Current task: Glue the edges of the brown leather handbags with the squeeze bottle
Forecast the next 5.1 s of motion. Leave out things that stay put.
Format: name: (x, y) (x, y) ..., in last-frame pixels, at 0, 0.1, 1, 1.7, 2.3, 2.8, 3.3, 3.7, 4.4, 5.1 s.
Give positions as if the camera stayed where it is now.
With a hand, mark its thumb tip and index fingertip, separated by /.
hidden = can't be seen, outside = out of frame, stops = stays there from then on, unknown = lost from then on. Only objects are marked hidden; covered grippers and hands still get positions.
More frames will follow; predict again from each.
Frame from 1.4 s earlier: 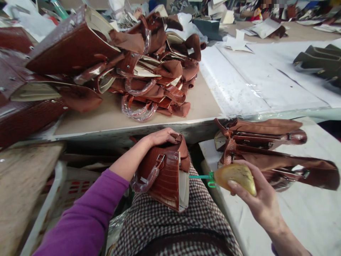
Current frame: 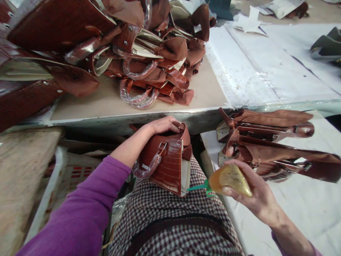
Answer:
yellow squeeze glue bottle with green nozzle: (228, 181) (228, 181) (230, 179) (245, 178) (224, 166) (225, 168) (224, 170) (230, 173) (226, 190) (227, 188)
brown leather handbag: (166, 161) (166, 160) (167, 162) (139, 172) (140, 168) (141, 170) (143, 170) (140, 176) (139, 184) (141, 183)
left hand: (179, 133)/(173, 130) (179, 133)/(173, 130) (180, 134)/(176, 134) (153, 156)/(163, 162) (152, 156)/(161, 161) (155, 159)/(163, 167) (154, 160)/(163, 168) (150, 169)/(161, 176) (158, 184)/(161, 187) (152, 178)/(162, 185)
right hand: (224, 185)/(226, 166) (224, 186)/(226, 167) (226, 184)/(226, 165) (244, 180)/(246, 169) (220, 166)/(226, 156) (221, 168)/(226, 158) (222, 171)/(226, 161) (228, 173)/(230, 165) (224, 187)/(223, 177) (225, 186)/(229, 178)

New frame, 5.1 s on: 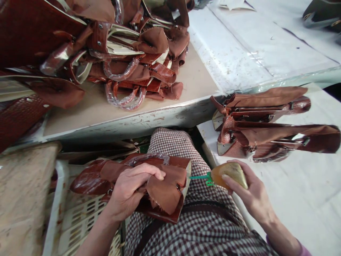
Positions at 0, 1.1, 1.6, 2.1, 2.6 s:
yellow squeeze glue bottle with green nozzle: (227, 176) outside outside hidden hidden
brown leather handbag: (139, 185) (213, 199) hidden (289, 191) (301, 192)
left hand: (150, 178)/(159, 184) (220, 178)/(206, 180) unknown
right hand: (224, 175)/(228, 165) outside unknown

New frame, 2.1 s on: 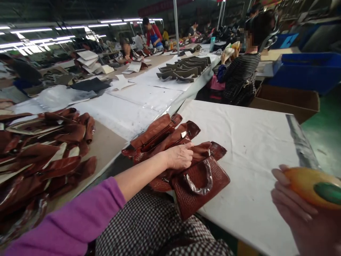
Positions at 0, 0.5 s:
yellow squeeze glue bottle with green nozzle: (314, 188) (252, 167)
brown leather handbag: (197, 179) (209, 170)
left hand: (189, 161)/(183, 167) (200, 160)/(199, 161)
right hand: (339, 190)/(290, 165) (268, 165)/(236, 156)

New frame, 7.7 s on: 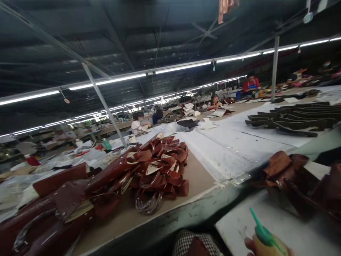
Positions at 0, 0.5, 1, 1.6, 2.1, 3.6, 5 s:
yellow squeeze glue bottle with green nozzle: hidden hidden (228, 211) (218, 220) outside (252, 244) outside

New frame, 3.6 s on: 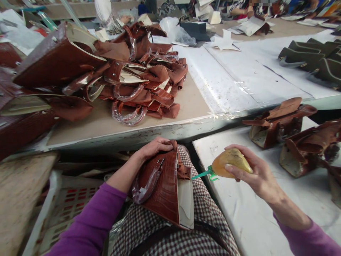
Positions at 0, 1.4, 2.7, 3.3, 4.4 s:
yellow squeeze glue bottle with green nozzle: (230, 164) (239, 202) (227, 181) (228, 184) (233, 188)
brown leather handbag: (163, 186) (165, 187) (155, 178) (155, 182) (149, 193)
left hand: (176, 149)/(174, 152) (178, 153)/(177, 155) (169, 181)/(174, 185) (168, 190)/(172, 189) (161, 213)/(165, 208)
right hand: (224, 164)/(226, 151) (235, 205)/(230, 182) (224, 181)/(228, 171) (225, 184)/(229, 173) (231, 186)/(231, 177)

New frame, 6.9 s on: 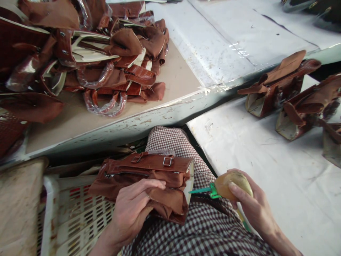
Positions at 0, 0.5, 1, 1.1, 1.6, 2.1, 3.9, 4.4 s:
yellow squeeze glue bottle with green nozzle: (231, 186) (230, 187) (259, 168) (264, 166) (264, 160) (251, 156) (258, 155) (241, 146)
brown leather handbag: (145, 183) (144, 183) (141, 176) (138, 167) (168, 190) (181, 202) (159, 173) (159, 173)
left hand: (158, 198)/(163, 195) (153, 192)/(162, 192) (141, 174)/(144, 172) (138, 161)/(137, 166) (121, 175)/(120, 169) (140, 190)/(140, 181) (161, 133)/(168, 134) (163, 133)/(168, 134)
right hand: (230, 182)/(228, 174) (231, 179)/(224, 185) (262, 171)/(248, 159) (274, 166)/(251, 156) (281, 156)/(244, 149) (261, 152)/(239, 151) (264, 154)/(254, 138) (237, 148)/(240, 131)

